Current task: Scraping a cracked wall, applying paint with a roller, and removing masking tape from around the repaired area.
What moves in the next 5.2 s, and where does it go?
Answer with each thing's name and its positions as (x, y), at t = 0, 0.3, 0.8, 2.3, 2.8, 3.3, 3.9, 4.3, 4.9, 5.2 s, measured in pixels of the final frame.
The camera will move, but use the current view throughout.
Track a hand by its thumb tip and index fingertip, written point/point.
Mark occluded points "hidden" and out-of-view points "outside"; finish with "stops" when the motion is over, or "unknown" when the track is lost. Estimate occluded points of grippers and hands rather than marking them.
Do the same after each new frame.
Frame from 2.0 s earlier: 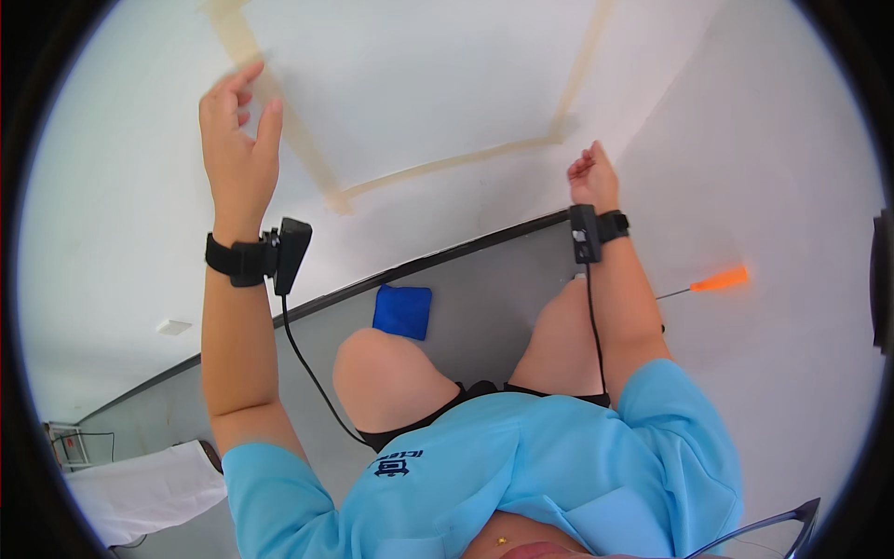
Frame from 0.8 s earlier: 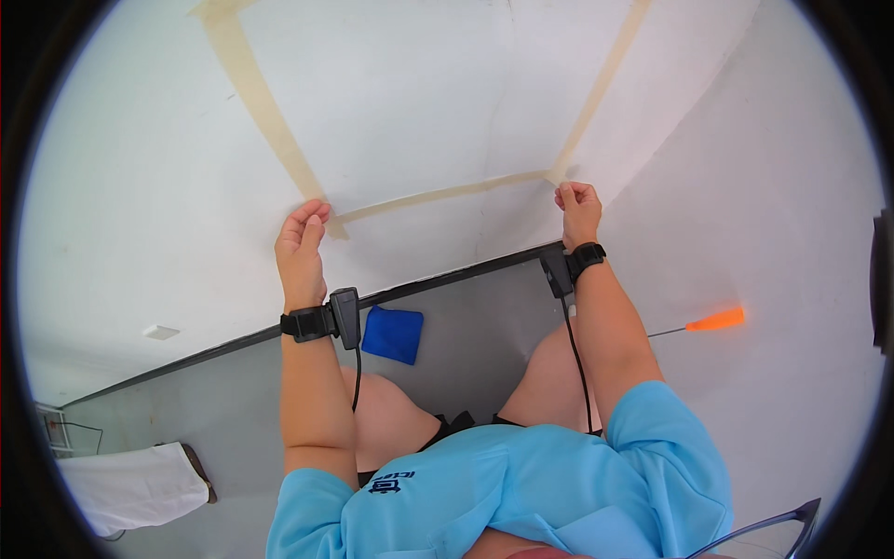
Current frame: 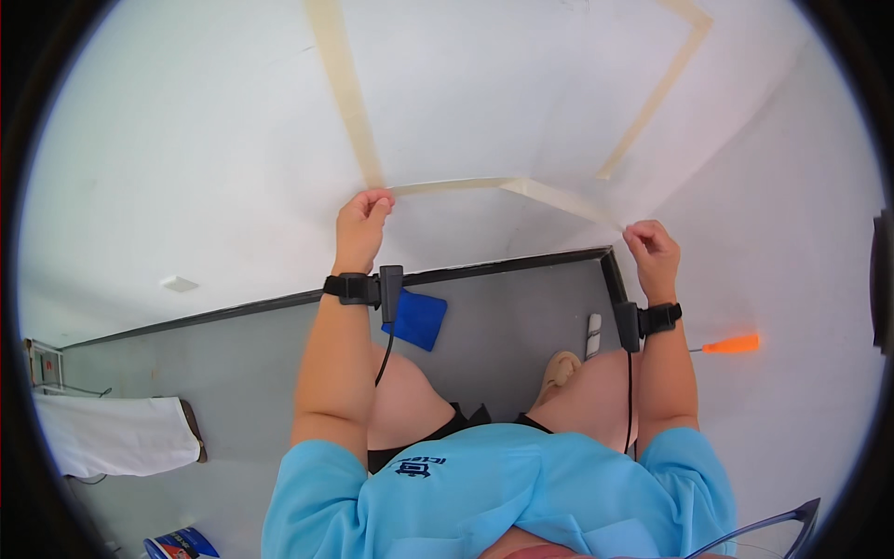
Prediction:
beige masking tape strip: (514, 184) (475, 198) (481, 275) (790, 480) (784, 466) (792, 448) stops
left hand: (382, 199)/(386, 194) (376, 207)/(365, 202) (382, 206)/(384, 202) (482, 221)/(482, 221) (496, 220)/(496, 219) (431, 180)/(433, 176) (392, 191)/(387, 179) (394, 197)/(389, 187) (394, 204)/(393, 194) (422, 237)/(421, 229)
right hand: (628, 230)/(630, 225) (589, 314)/(587, 313) (619, 363)/(619, 367) unknown

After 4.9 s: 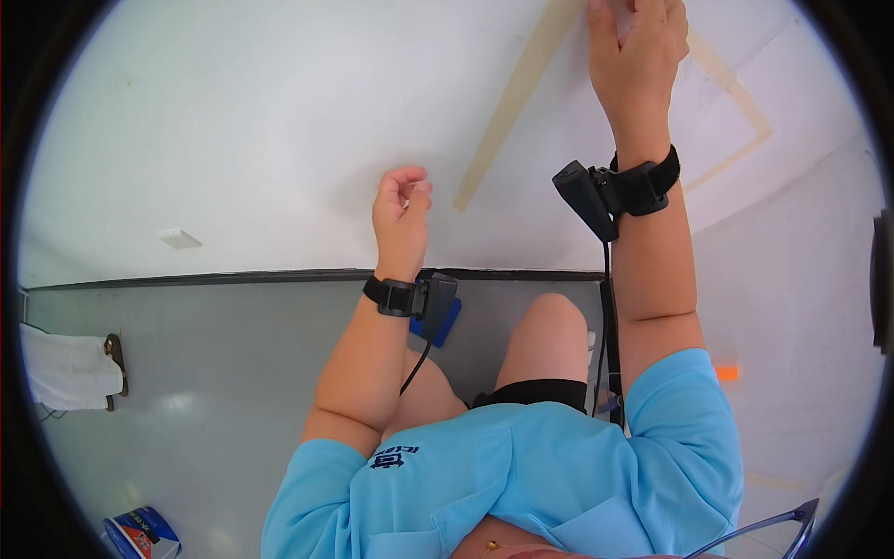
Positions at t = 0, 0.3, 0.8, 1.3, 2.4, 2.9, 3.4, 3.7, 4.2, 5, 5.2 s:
beige masking tape strip: (514, 98) (514, 98) (514, 98) (504, 93) (521, 90) (514, 88) (506, 119) (567, 151) (608, 315) (779, 519) (780, 494)
left hand: (424, 185)/(424, 174) (437, 225)/(435, 216) (427, 218)/(425, 207) (433, 220)/(433, 210) (435, 221)/(437, 215) (436, 214)/(448, 210) (442, 210)/(451, 207) (464, 198)/(478, 194) (480, 207)/(518, 205) (506, 208)/(523, 209) (504, 209)/(519, 209)
right hand: (607, 2)/outside (537, 135)/(542, 129) (447, 222)/(442, 226) (457, 219)/(456, 222) (490, 230)/(472, 248) (518, 214)/(477, 213) (492, 277)/(497, 286) (544, 366)/(544, 370) (709, 392)/(711, 388) unknown

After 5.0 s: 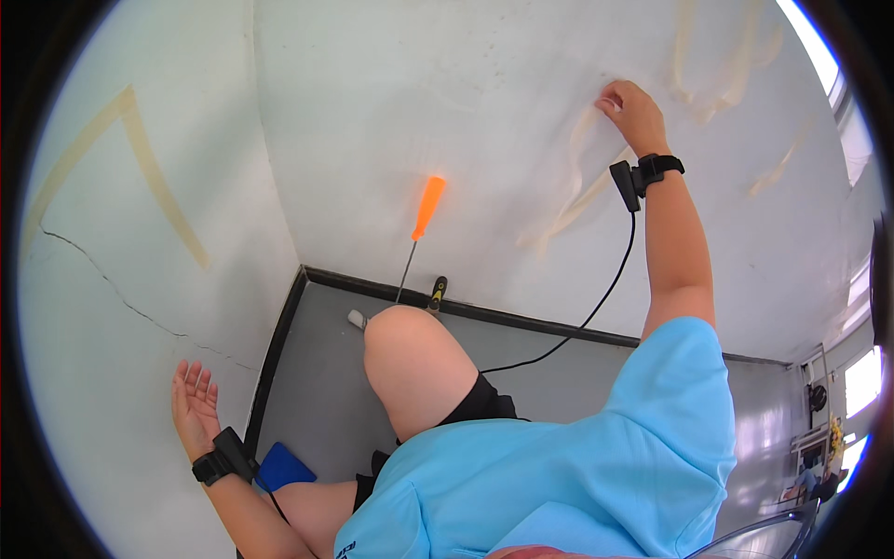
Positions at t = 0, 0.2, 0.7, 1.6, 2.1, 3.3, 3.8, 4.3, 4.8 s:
beige masking tape strip: (576, 170) (546, 167) (532, 153) (481, 108) stops
beige masking tape strip: (161, 189) (161, 189) (161, 189) (161, 189) (212, 144) (230, 148) (332, 218) (557, 248) (610, 137)
left hand: (175, 378)/(183, 360) (176, 379)/(184, 362) (182, 379)/(189, 367) (166, 400)/(172, 389) (163, 391)/(168, 379) (168, 387)/(174, 377) (168, 387)/(173, 376) (173, 386)/(178, 375) (178, 388)/(182, 380)
right hand: (601, 103)/(609, 97) (607, 91)/(627, 77) (441, 76)/(448, 70) (224, 63)/(227, 40) (243, 223)/(245, 227) (320, 210)/(332, 210) (395, 175)/(399, 163) (621, 175)/(621, 172) (629, 97)/(633, 94)

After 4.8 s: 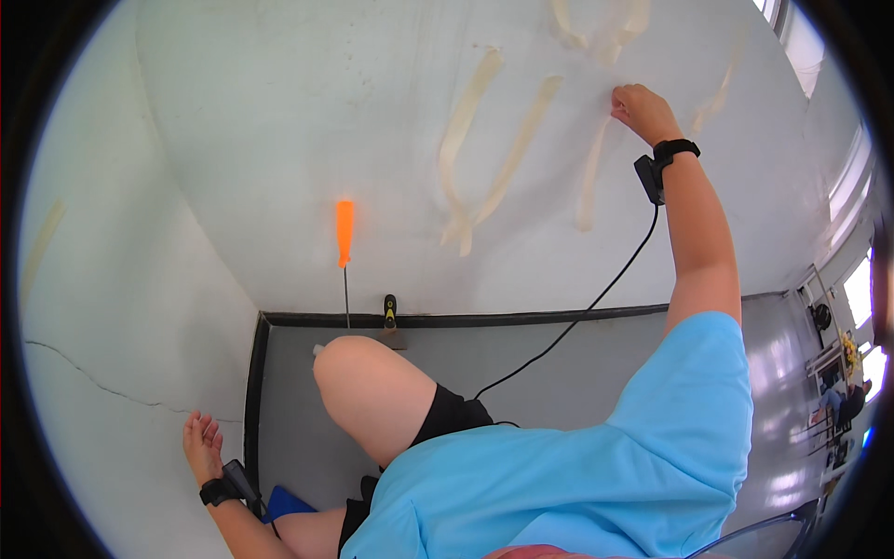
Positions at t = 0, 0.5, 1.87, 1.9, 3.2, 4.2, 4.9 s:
beige masking tape strip: (591, 170) (516, 196) stops
beige masking tape strip: (39, 252) (39, 252) (38, 295) (39, 296) (38, 327) (190, 477) (160, 368)
right hand: (619, 113)/(623, 109) (652, 80)/(665, 90) (122, 172)/(124, 189) (121, 171)/(124, 188) (174, 322)/(163, 322) (247, 359)/(248, 357) (242, 232)/(249, 206)

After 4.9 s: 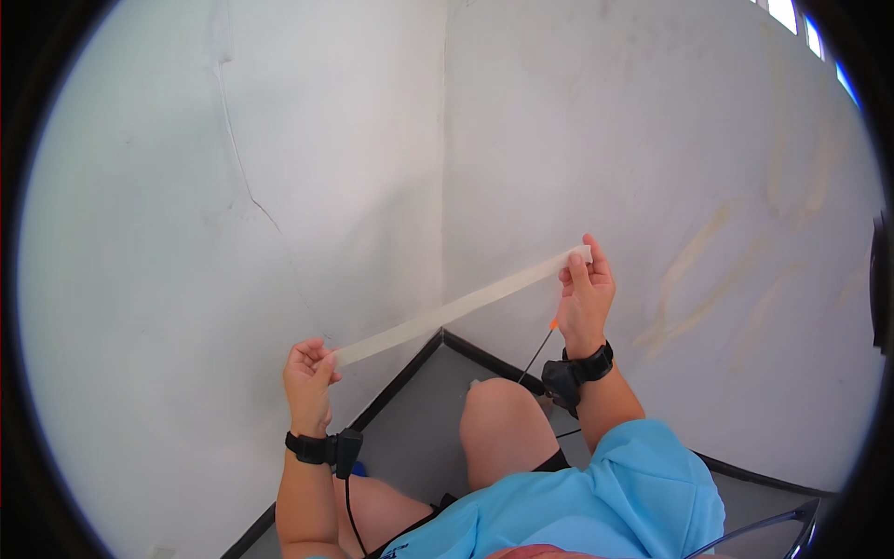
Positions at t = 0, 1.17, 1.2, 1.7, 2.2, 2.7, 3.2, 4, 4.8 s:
beige masking tape strip: (458, 306) (646, 380) (665, 382) (761, 355) (747, 352) (721, 356) hidden hidden hidden
left hand: (329, 358)/(319, 343) (339, 399)/(337, 398) (336, 400)/(334, 399) (321, 413)/(319, 412) (319, 420)/(317, 420) (320, 411)/(320, 408) (210, 435)/(213, 431) (274, 548)/(278, 557) unknown
right hand: (578, 256)/(581, 242) (748, 323)/(748, 313) (764, 331)/(765, 319) (786, 308)/(806, 299) (787, 299)/(802, 313) (683, 373)/(686, 379) (499, 447)/(500, 446) (457, 470)/(463, 471) (445, 459)/(454, 466)

